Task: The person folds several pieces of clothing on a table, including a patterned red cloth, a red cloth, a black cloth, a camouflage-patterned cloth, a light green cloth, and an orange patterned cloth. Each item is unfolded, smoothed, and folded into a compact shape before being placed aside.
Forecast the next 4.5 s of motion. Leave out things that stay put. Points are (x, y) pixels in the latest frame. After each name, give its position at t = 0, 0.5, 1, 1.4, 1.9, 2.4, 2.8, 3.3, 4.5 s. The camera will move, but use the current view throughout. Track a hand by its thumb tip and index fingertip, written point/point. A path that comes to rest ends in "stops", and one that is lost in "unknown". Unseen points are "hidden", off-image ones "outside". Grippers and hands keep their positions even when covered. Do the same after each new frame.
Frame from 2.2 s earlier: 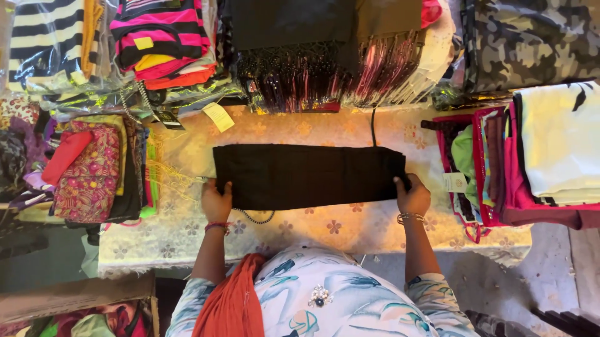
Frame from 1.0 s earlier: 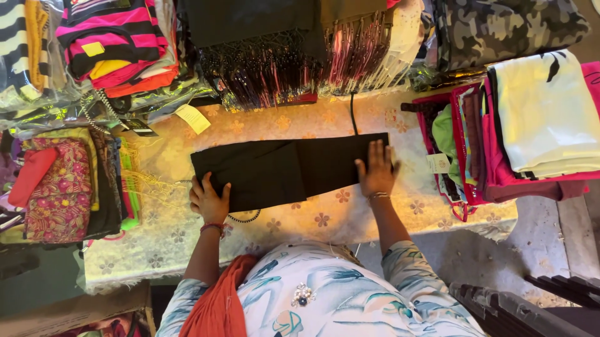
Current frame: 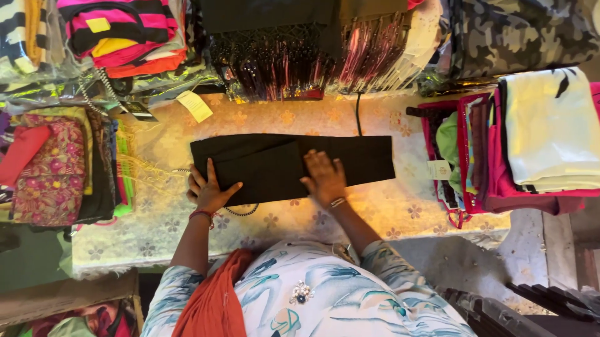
black leggings: (292, 166) (296, 162) (293, 165) (295, 162) (294, 162) (293, 162) (292, 163) (263, 164) (262, 173)
left hand: (241, 186)/(209, 159) (245, 180)/(235, 172) (277, 186)/(275, 175) (214, 187)/(197, 176) (219, 189)/(197, 174) (227, 195)/(204, 175) (226, 195)/(201, 176) (243, 185)/(240, 174) (219, 182)/(224, 175)
right hand: (305, 177)/(310, 154) (337, 170)/(349, 148) (347, 162)/(355, 163) (382, 149)/(388, 143) (356, 153)/(371, 135) (357, 154)/(372, 134) (376, 156)/(388, 156) (319, 166)/(322, 148) (288, 173)/(291, 161)

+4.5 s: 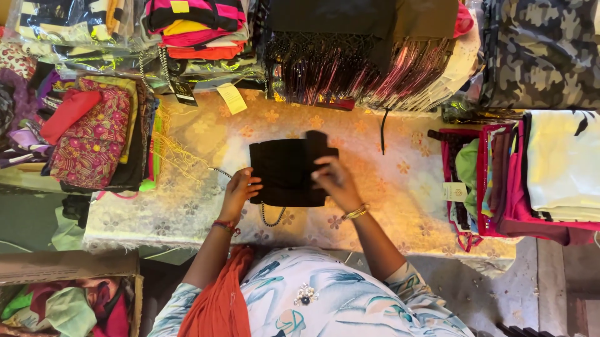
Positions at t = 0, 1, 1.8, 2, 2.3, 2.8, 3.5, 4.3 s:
black leggings: (291, 171) (280, 171) (281, 171) (283, 173) (280, 173) (296, 174) (349, 204) (598, 175)
left hand: (247, 173)/(251, 168) (257, 185)/(259, 173) (262, 186)/(246, 167) (262, 185)/(250, 175) (263, 186)/(258, 179) (286, 184)/(283, 172) (309, 186)/(311, 177) (293, 201)/(296, 190)
right hand: (319, 174)/(323, 163) (295, 196)/(297, 174) (291, 199)/(292, 173) (298, 215)/(298, 189) (308, 219)/(306, 194) (345, 210)/(349, 187) (371, 216)/(369, 182) (571, 194)/(591, 192)

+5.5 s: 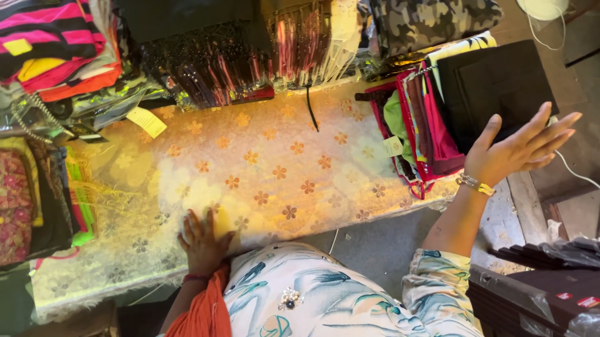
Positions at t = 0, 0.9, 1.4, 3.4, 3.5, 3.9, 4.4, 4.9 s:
camouflage pants: hidden hidden hidden hidden hidden (195, 238) (277, 177) (302, 180)
right hand: (495, 124)/(545, 108) (366, 140)/(369, 130) (321, 184)/(318, 167) (308, 214)/(307, 195) (306, 214)/(305, 197) (293, 225)/(287, 211) (318, 169)/(315, 175) (389, 163)/(384, 163)

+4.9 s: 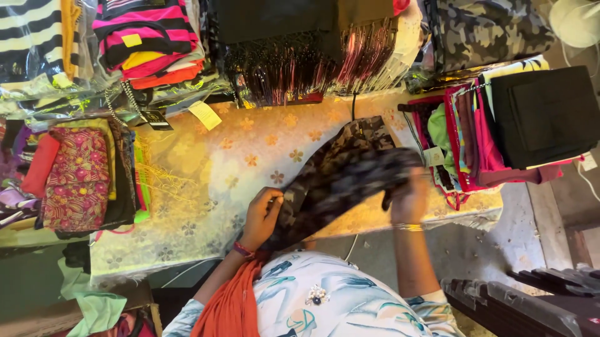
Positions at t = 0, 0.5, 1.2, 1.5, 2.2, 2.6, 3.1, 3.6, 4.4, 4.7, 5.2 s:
camouflage pants: (333, 183) (332, 140) (240, 205) (221, 198) (240, 222) (272, 162) (275, 163) (273, 156) (277, 162) (282, 158) (291, 153)
left hand: (281, 199)/(280, 197) (285, 249)/(289, 238) (192, 228)/(203, 227) (191, 225)/(207, 211) (157, 197)/(154, 197) (200, 206)/(183, 197) (231, 214)/(221, 209) (173, 186)/(158, 178) (213, 228)/(197, 204) (213, 225)/(189, 210) (213, 219)/(190, 202)
right hand: (417, 174)/(412, 174) (367, 168)/(349, 153) (308, 247)/(318, 218) (286, 241)/(303, 204) (388, 215)/(382, 190) (353, 193)/(364, 169) (374, 205)/(384, 195) (420, 135)/(418, 119) (380, 186)/(390, 175) (400, 162)/(429, 147) (434, 106)/(445, 96)

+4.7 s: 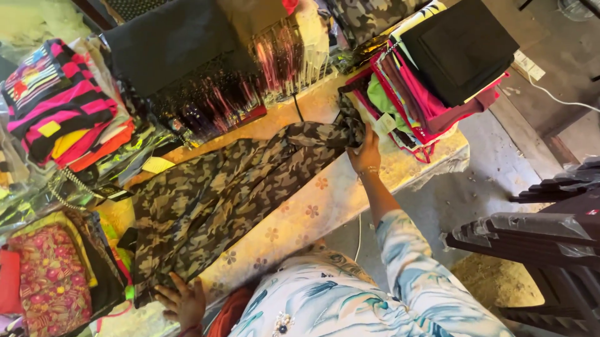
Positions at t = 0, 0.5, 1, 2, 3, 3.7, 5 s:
camouflage pants: (239, 187) (245, 180) (236, 191) (239, 190) (248, 207) (246, 201) (239, 208)
left hand: (200, 278)/(171, 273) (199, 271)/(169, 265) (188, 270)/(153, 282) (163, 287)/(162, 280) (231, 227)/(213, 211) (251, 241)/(222, 214) (253, 248)/(219, 218)
right hand: (349, 148)/(368, 124) (355, 87)/(360, 74) (343, 134)/(359, 120) (356, 127)/(360, 123) (332, 175)/(338, 152) (325, 176)/(327, 158) (315, 181)/(316, 159)

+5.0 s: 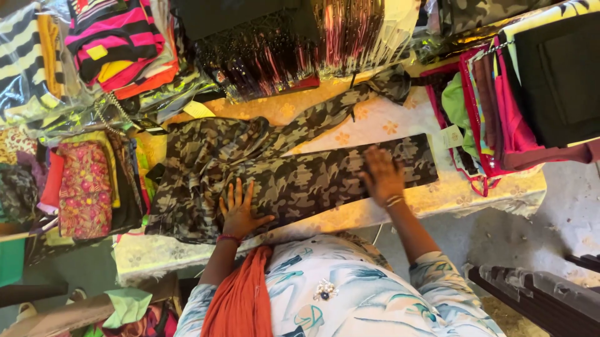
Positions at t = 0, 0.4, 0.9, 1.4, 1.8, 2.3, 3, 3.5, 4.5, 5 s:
camouflage pants: (272, 178) (275, 170) (277, 169) (282, 172) (284, 186) (285, 189) (288, 182) (283, 185) (339, 190) (344, 188)
left hand: (274, 220)/(252, 181) (229, 144)/(224, 137) (195, 135)/(192, 128) (187, 206)/(186, 193) (176, 213)/(178, 203) (229, 224)/(230, 212) (263, 223)/(259, 213) (263, 228)/(264, 222) (236, 201)/(231, 182) (227, 167)/(228, 143)
right hand: (358, 175)/(367, 151) (391, 108)/(394, 100) (415, 90)/(415, 81) (425, 149)/(420, 144) (434, 154)/(430, 148) (427, 181)/(426, 174) (411, 189)/(409, 178) (422, 183)/(419, 174) unknown

